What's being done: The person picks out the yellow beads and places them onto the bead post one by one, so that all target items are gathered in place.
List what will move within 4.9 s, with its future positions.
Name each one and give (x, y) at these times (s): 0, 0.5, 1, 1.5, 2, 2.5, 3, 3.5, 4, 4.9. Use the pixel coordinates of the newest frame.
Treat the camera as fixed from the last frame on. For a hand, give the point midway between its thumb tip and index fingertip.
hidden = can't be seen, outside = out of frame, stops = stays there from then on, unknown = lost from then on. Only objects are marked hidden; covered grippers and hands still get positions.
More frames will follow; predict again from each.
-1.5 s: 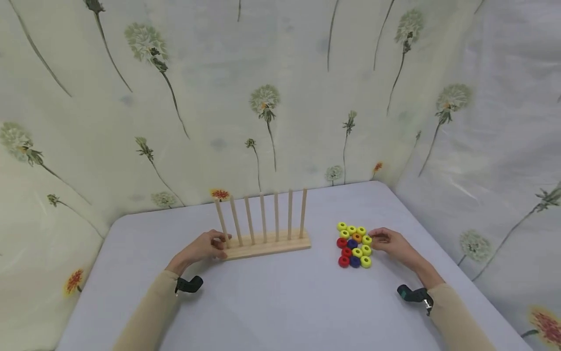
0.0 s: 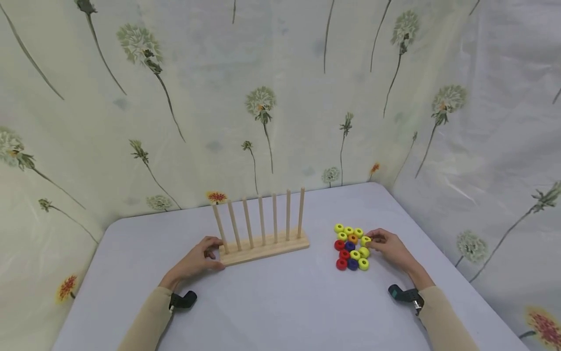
yellow bead: (366, 240) (370, 235) (350, 222) (318, 230) (303, 226) (305, 195) (305, 182) (303, 189) (298, 237) (298, 237)
right hand: (373, 237) (377, 232) (357, 222) (327, 228) (312, 225) (314, 194) (314, 182) (312, 189) (311, 190) (334, 193)

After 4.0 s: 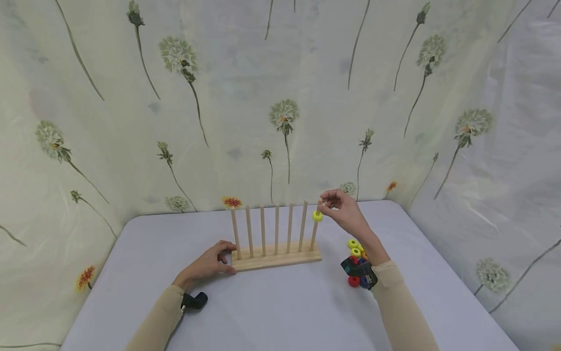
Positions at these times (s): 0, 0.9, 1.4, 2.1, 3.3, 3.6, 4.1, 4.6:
yellow bead: (373, 249) (373, 249) (373, 249) (373, 249) (374, 250) (375, 249) (374, 244) (356, 238)
right hand: (329, 202) (352, 206) (383, 229) (384, 244) (380, 247) (381, 247) (380, 243) (363, 237)

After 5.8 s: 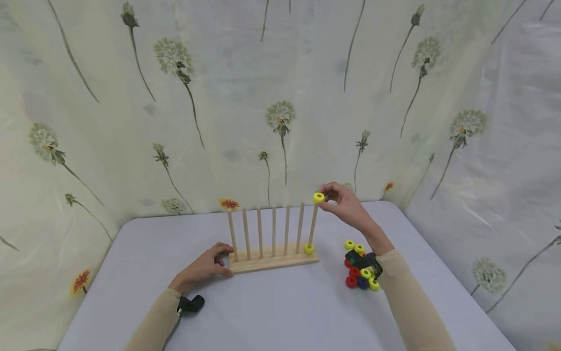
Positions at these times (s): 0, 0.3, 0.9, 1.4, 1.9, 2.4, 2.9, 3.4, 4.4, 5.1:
yellow bead: (318, 197) (317, 201) (310, 246) stops
yellow bead: (375, 271) (375, 271) (375, 271) (375, 271) (375, 271) (375, 271) (377, 274) (379, 270) (333, 202) (316, 198)
right hand: (327, 198) (325, 201) (326, 205) (346, 218) (383, 253) (382, 266) (383, 270) (386, 267) (341, 203) (326, 200)

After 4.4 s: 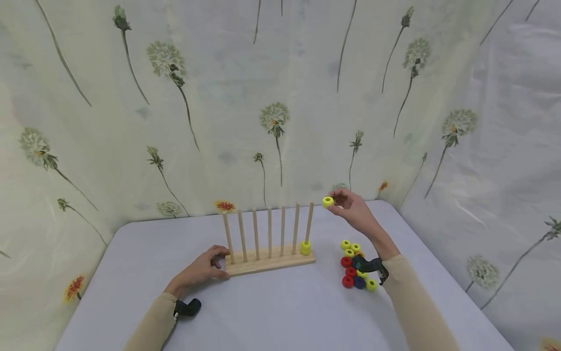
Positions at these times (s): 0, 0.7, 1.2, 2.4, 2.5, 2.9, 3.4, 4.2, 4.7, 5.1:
yellow bead: (328, 202) (311, 198) (306, 242) stops
yellow bead: (371, 285) (371, 285) (371, 285) (371, 285) (371, 285) (371, 285) (371, 283) (351, 243) (323, 198) (312, 199)
right hand: (336, 203) (321, 200) (321, 204) (381, 256) (384, 261) (380, 276) (378, 278) (359, 241) (334, 200) (324, 199)

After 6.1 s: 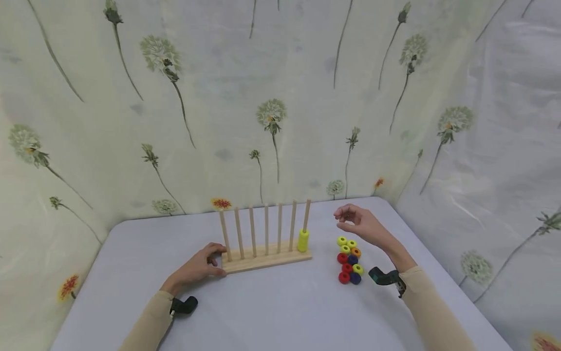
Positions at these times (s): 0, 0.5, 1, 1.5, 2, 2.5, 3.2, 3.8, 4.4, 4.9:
yellow bead: (358, 269) (358, 269) (358, 268) (359, 261) (334, 209) (312, 192) (309, 197) (304, 229) stops
right hand: (344, 219) (372, 259) (364, 264) (365, 258) (340, 209) (320, 192) (316, 197) (322, 199) (359, 225) (364, 237)

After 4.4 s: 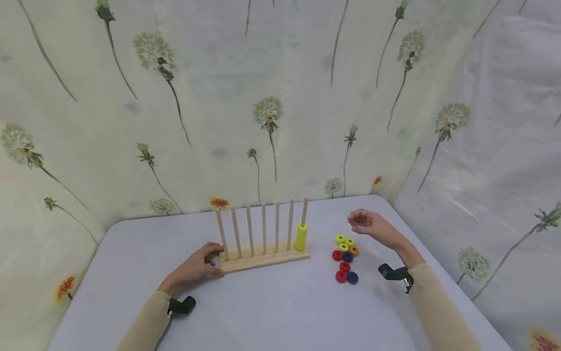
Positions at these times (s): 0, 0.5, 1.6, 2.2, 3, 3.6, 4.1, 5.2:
yellow bead: (351, 242) (351, 242) (349, 226) (327, 195) (306, 195) (302, 223) stops
right hand: (357, 223) (362, 235) (355, 224) (336, 195) (315, 195) (320, 199) (343, 214) (346, 235)

